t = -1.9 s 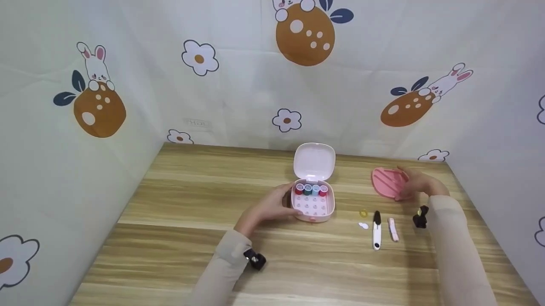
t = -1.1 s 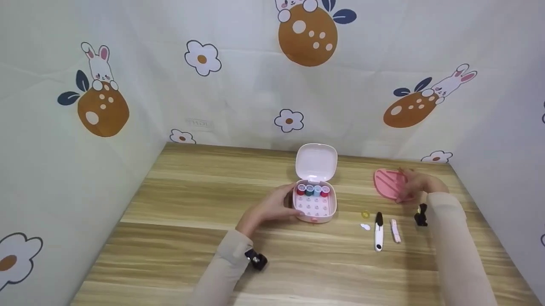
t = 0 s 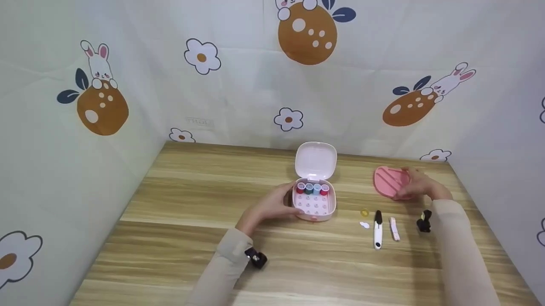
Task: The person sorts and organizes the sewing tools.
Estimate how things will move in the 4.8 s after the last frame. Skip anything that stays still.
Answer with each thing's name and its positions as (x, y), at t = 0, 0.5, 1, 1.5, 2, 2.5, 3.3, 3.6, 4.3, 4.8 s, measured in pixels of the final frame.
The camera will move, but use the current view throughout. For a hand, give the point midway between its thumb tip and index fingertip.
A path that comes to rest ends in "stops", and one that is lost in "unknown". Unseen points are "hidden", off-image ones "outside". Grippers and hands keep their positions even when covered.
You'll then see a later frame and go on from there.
pink divided tray: (392, 182) (393, 182) (388, 182) (383, 185) (376, 187) (370, 189) (361, 191) (358, 193) (342, 194) (332, 196)
right hand: (396, 185) (396, 184) (391, 185) (385, 187) (379, 189) (372, 192) (363, 195) (360, 197) (344, 197) (335, 199)

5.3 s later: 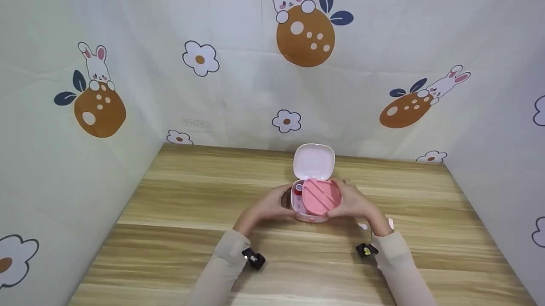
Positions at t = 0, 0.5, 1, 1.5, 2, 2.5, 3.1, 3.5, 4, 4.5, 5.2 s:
pink divided tray: (322, 196) (314, 196) stops
right hand: (324, 200) (318, 199) (315, 199) (315, 199) (314, 200) (317, 198) (322, 199) (328, 196) (347, 197) (364, 202) (384, 212)

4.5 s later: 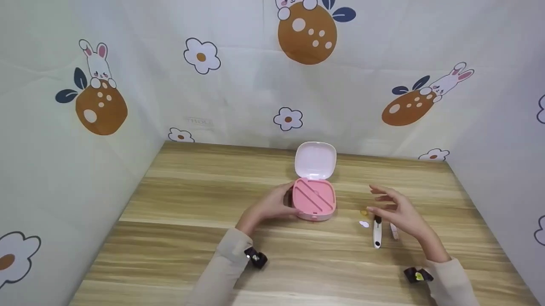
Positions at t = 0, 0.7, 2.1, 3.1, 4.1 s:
folded pale pink measuring tape: (394, 231) (394, 231) (393, 227) (394, 221) (398, 211)
right hand: (366, 200) (385, 210) (388, 228) (387, 222) (392, 213)

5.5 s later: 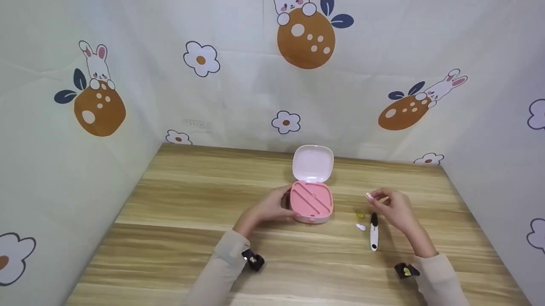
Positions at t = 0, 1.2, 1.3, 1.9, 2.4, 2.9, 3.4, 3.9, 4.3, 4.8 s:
folded pale pink measuring tape: (370, 198) (343, 194) (340, 193) (330, 192) (323, 192) (314, 192) (307, 195) (303, 196) (301, 197) (302, 201)
right hand: (365, 200) (338, 196) (336, 196) (328, 196) (321, 197) (311, 196) (305, 198) (299, 200) stops

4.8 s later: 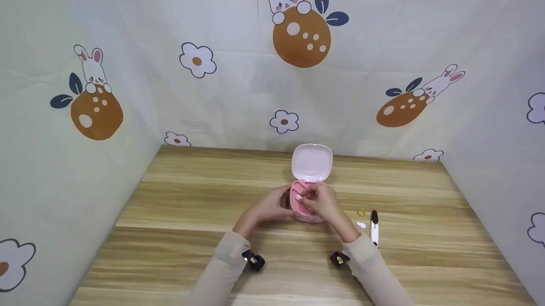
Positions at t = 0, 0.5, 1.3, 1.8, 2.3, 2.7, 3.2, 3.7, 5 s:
right hand: (298, 201) (301, 200) (312, 199) (321, 200) (329, 201) (339, 202) (351, 204) (359, 208) (358, 216)

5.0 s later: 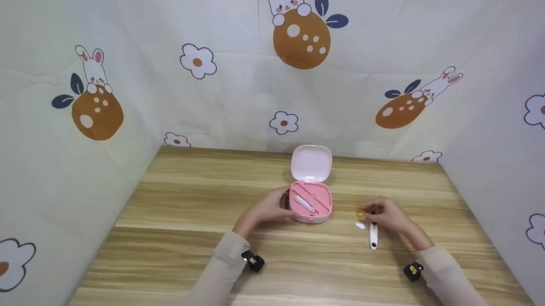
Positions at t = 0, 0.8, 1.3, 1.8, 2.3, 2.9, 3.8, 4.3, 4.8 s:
gold thimble ring: (359, 214) (360, 213) (361, 210) (359, 206) (351, 203) (343, 199) (330, 196) (323, 195) (316, 196)
right hand: (357, 216) (357, 216) (358, 213) (355, 210) (347, 208) (340, 203) (327, 201) (320, 200) (312, 201)

